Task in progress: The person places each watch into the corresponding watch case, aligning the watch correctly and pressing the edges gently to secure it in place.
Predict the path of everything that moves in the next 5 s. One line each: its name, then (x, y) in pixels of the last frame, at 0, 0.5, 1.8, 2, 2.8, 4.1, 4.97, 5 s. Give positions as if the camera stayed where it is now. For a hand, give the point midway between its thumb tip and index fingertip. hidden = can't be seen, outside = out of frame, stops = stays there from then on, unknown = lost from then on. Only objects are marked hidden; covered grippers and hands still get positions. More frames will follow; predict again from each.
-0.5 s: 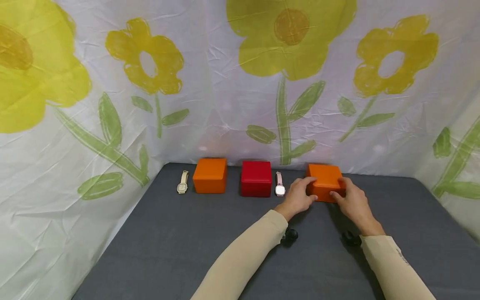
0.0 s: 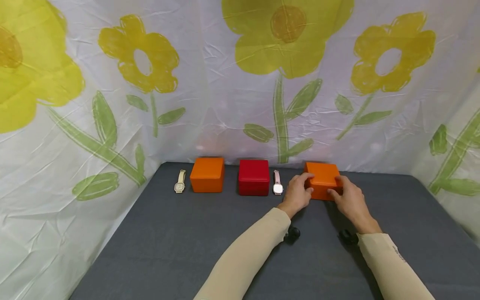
orange watch box: (323, 181) (319, 183) (318, 195) stops
left hand: (309, 181) (303, 183) (298, 195) (299, 194) (297, 190) stops
right hand: (328, 183) (325, 188) (322, 201) (323, 201) (320, 200) (323, 195) (325, 172) (325, 171)

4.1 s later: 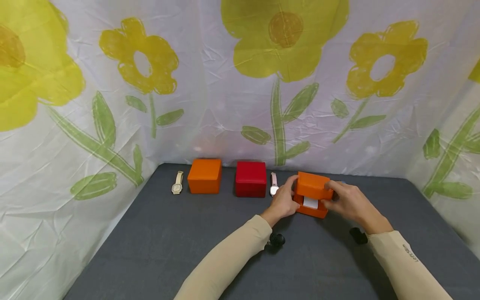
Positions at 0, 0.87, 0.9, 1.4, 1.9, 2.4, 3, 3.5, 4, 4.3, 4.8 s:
orange watch box: (313, 197) (312, 195) (312, 195) (313, 191) (313, 190) (314, 190) (313, 188) stops
left hand: (294, 190) (294, 190) (294, 190) (294, 193) (294, 196) (294, 197) (295, 194) (304, 192) (307, 196) stops
right hand: (319, 197) (321, 174) (321, 173) (322, 164) (322, 162) (322, 161) (329, 167) (340, 185) (339, 194) stops

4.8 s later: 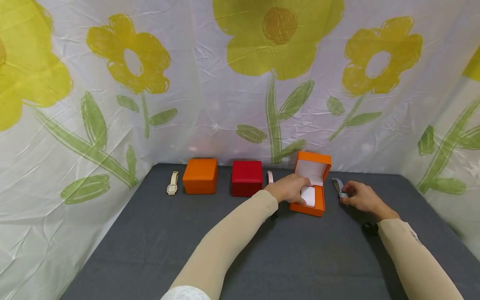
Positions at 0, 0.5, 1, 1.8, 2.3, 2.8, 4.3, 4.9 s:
blue-gray watch: (343, 194) (341, 191) (341, 191) (314, 193) (310, 194) (304, 193) (302, 192) (304, 202)
white watch cushion: (308, 196) (308, 192) (309, 187) (300, 196) (297, 195) (294, 194) (294, 190) (298, 194)
left hand: (304, 195) (303, 189) (302, 186) (295, 192) (291, 192) (289, 191) (289, 189) (291, 194)
right hand: (336, 195) (335, 191) (333, 193) (307, 195) (302, 196) stops

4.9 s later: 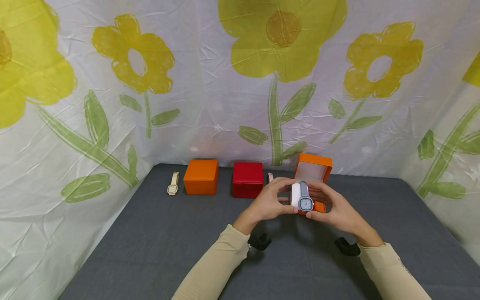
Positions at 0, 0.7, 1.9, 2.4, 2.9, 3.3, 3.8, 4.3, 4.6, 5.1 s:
blue-gray watch: (305, 203) (303, 207) (302, 201) (305, 197) (302, 194) (302, 195) (304, 192) (309, 190) stops
white watch cushion: (299, 196) (302, 201) (302, 199) (303, 202) (302, 198) (302, 199) (304, 197) (309, 195) stops
left hand: (292, 195) (295, 201) (295, 199) (296, 199) (294, 196) (293, 196) (297, 195) (301, 193) stops

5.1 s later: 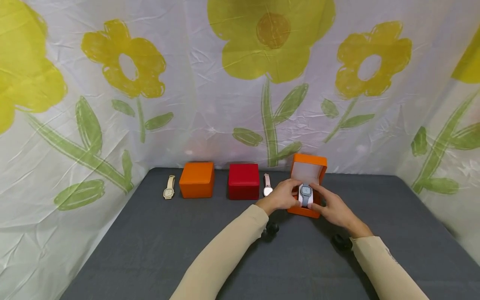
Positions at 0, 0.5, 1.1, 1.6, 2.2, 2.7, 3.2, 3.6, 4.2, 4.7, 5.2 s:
left hand: (298, 193) (297, 195) (291, 196) (290, 198) (288, 194) (289, 188) (289, 191) (289, 193) stops
right hand: (304, 194) (304, 195) (311, 190) (320, 165) (313, 162) (314, 170) (313, 178) (312, 189) (309, 202) (309, 204) (313, 195)

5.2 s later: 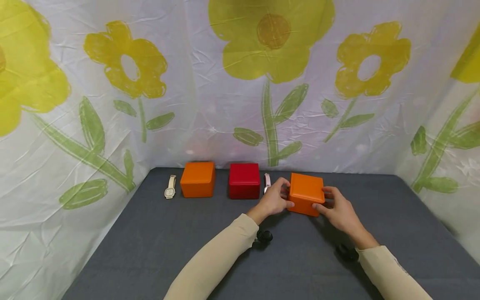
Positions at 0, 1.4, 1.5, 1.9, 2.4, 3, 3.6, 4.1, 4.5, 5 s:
orange watch box: (306, 194) (328, 183) stops
red watch box: (245, 181) (245, 181) (245, 181) (245, 181) (245, 181) (245, 181) (244, 181) (244, 181) (243, 184) (242, 192)
left hand: (288, 195) (312, 185) (311, 185) (301, 193) (269, 199) (241, 185) (233, 179) (233, 180) (233, 184) (231, 194)
right hand: (313, 194) (338, 182) (337, 183) (335, 184) (303, 189) (269, 186) (252, 180) (249, 181) (249, 185) (248, 193)

